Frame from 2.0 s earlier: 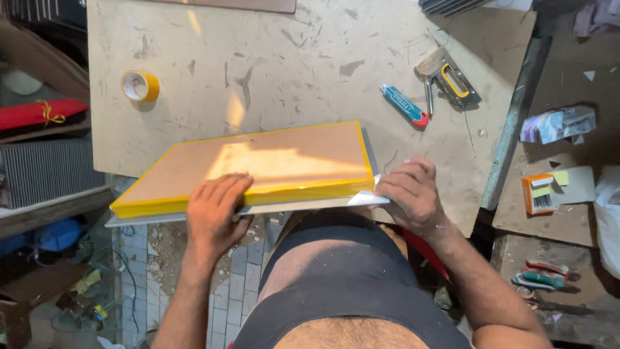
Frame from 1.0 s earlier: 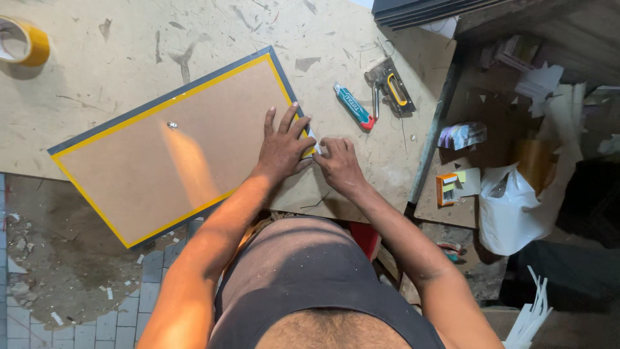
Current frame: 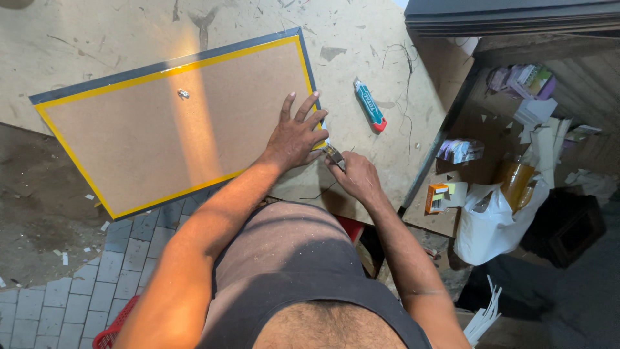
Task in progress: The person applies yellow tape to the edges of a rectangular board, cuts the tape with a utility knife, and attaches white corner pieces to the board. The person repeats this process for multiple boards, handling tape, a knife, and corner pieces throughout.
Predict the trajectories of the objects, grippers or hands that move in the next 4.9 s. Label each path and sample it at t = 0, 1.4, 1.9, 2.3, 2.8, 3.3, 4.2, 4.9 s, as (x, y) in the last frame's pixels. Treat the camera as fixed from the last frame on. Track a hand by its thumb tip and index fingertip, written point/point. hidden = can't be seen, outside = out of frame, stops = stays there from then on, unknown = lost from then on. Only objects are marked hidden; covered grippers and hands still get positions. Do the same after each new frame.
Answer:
yellow-taped picture frame with brown backing: (182, 124) (125, 186) (264, 286) (249, 300) (221, 327) outside (193, 318) (158, 117)
metal staple gun with yellow grip: (335, 157) (355, 188) stops
white paper corner piece: (325, 143) hidden hidden hidden hidden hidden (278, 217) hidden
white paper corner piece: hidden hidden hidden hidden (476, 197) (388, 204) outside (282, 167)
left hand: (318, 155)/(318, 140) (94, 282)/(54, 265) (258, 323)/(205, 332) unknown
right hand: (326, 164)/(339, 165) (294, 163)/(290, 133) (425, 156)/(447, 156) (453, 165)/(457, 162) (489, 235)/(496, 210) (389, 172)/(421, 159) outside/(324, 343) (290, 180)/(285, 176)

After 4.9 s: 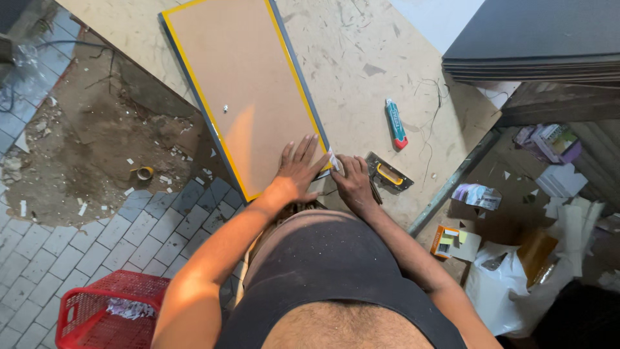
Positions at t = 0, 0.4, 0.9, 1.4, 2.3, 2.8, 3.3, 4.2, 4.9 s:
yellow-taped picture frame with brown backing: (247, 92) (242, 94) (244, 91) (243, 90) (266, 89) (264, 79) (309, 103) (355, 129) (309, 148)
metal staple gun with yellow grip: (388, 174) (375, 166) (341, 172) (347, 172) (423, 202) stops
white paper corner piece: hidden hidden hidden hidden hidden hidden (470, 175) (434, 171) (407, 223)
left hand: (313, 194)/(328, 154) (327, 171)/(324, 158) (326, 168)/(324, 156) (326, 174)/(329, 145) (290, 112)/(272, 105) (330, 110)/(316, 108) (399, 173)/(411, 158) (428, 170)/(437, 160) (302, 174)/(336, 142)
right hand: (337, 176)/(334, 170) (361, 183)/(379, 167) (337, 177)/(354, 180) (338, 174)/(355, 176) (384, 154)/(399, 132) (484, 199)/(494, 198) (487, 192)/(488, 189) (426, 176)/(448, 175) (398, 226)/(416, 224)

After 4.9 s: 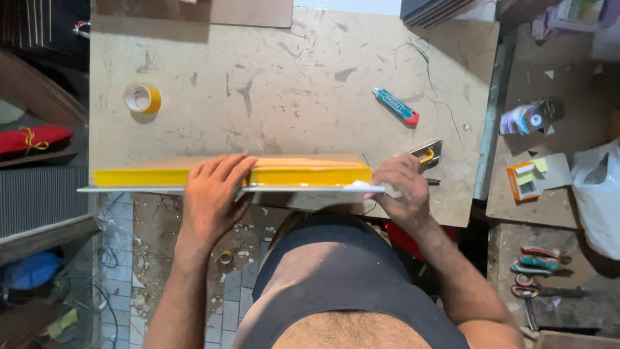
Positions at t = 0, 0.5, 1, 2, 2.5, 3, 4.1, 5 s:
yellow-taped picture frame with brown backing: (232, 174) (245, 162) (246, 152) (239, 153) (238, 158) (244, 165) (165, 182) (128, 231)
metal staple gun with yellow grip: (424, 157) (424, 157) (424, 157) (345, 156) (359, 153) (349, 173) stops
white paper corner piece: hidden (152, 161) (157, 146) (151, 151) (145, 155) (135, 164) (75, 252) outside
white paper corner piece: (366, 187) (344, 160) (348, 153) (344, 146) (342, 156) hidden hidden hidden
left hand: (250, 195)/(255, 155) (275, 191)/(287, 168) (345, 168)/(348, 147) (344, 161)/(342, 148) (294, 156)/(268, 131) (171, 217)/(153, 211) (129, 226)/(103, 215) (195, 182)/(135, 157)
right hand: (361, 194)/(374, 184) (352, 167)/(349, 166) (359, 166)/(350, 156) (354, 168)/(367, 168) (365, 166)/(389, 156) (330, 181)/(326, 151) (492, 122)/(496, 114) (264, 146)/(276, 125)

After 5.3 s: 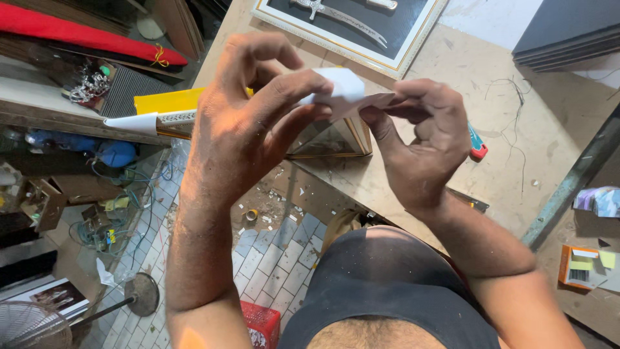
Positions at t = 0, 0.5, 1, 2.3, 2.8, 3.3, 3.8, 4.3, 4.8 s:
yellow-taped picture frame with brown backing: (271, 121) (269, 183) (306, 196) (300, 139) (305, 136) (295, 134) (292, 130) (343, 117) (348, 181)
metal staple gun with yellow grip: (470, 201) (470, 201) (470, 201) (399, 181) (379, 175) (416, 174) (491, 203) stops
white paper corner piece: (132, 123) (129, 211) (206, 276) (291, 216) (294, 214) (299, 215) (303, 215) (360, 235) (348, 276)
white paper corner piece: hidden hidden hidden hidden hidden (213, 101) (211, 107) (285, 74) (371, 127)
white paper corner piece: hidden hidden (318, 104) hidden hidden hidden (267, 51) hidden hidden
white paper corner piece: (344, 93) (337, 222) (362, 251) (362, 167) (363, 160) (357, 170) (365, 162) (457, 191) hidden
left hand: (325, 116)/(313, 87) (309, 236)/(314, 212) (275, 253)/(279, 225) (362, 178)/(358, 168) (363, 177)/(362, 165) (322, 161)/(300, 142) (260, 151)/(266, 150) (331, 147)/(335, 143) (365, 192)/(361, 192)
right hand: (369, 113)/(401, 92) (320, 245)/(340, 206) (362, 258)/(378, 240) (400, 190)/(412, 184) (371, 179)/(387, 180) (396, 185)/(413, 175) (391, 216)/(407, 214) (390, 263)/(386, 262) (399, 273)/(394, 260)

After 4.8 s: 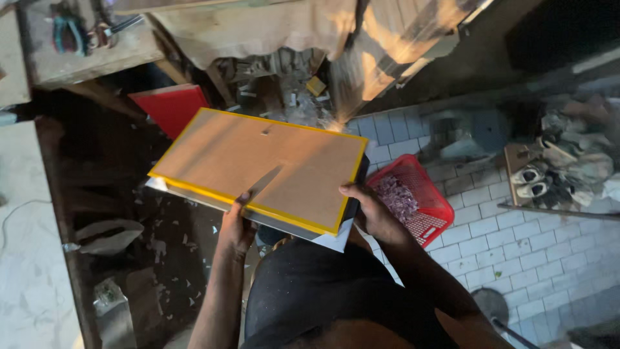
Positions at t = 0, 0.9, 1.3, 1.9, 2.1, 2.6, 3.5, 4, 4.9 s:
yellow-taped picture frame with brown backing: (262, 173) (340, 113) (331, 84) (461, 237) stops
left hand: (248, 191)/(254, 188) (261, 230)/(257, 231) (257, 237)/(250, 238) (274, 236)/(269, 227) (263, 245)/(259, 238) (150, 282)/(138, 283) (99, 265)/(85, 267) (56, 333)/outside (61, 347)/outside
right hand: (345, 185)/(335, 179) (349, 90)/(351, 92) (339, 58)/(340, 60) (368, 251)/(377, 243) (372, 264)/(379, 253) (332, 229)/(329, 209) (281, 157)/(251, 122) (267, 180)/(257, 147) (43, 330)/(17, 338)

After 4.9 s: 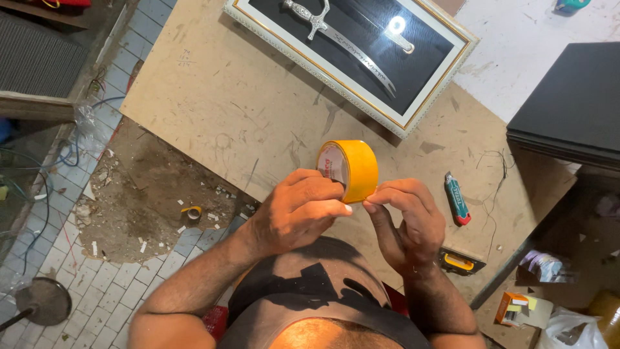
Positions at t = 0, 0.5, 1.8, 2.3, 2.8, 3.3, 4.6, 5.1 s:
white sword display frame with brown backing: (351, 44) (351, 44) (256, 126) (276, 131) stops
yellow tape roll: (347, 171) (332, 182) (217, 226) (257, 251) (313, 240) (308, 231) stops
left hand: (339, 216)/(343, 206) (341, 179)/(346, 171) (215, 228)/(220, 222) (248, 256)/(255, 253) (307, 255)/(306, 237) (320, 232)/(319, 224) (320, 220)/(319, 222) (318, 221)/(317, 223)
right hand: (363, 202)/(374, 197) (365, 176)/(372, 169) (286, 201)/(279, 180) (252, 260)/(249, 242) (322, 225)/(325, 225) (377, 149)/(380, 147) (378, 146)/(385, 137) (355, 199)/(355, 160)

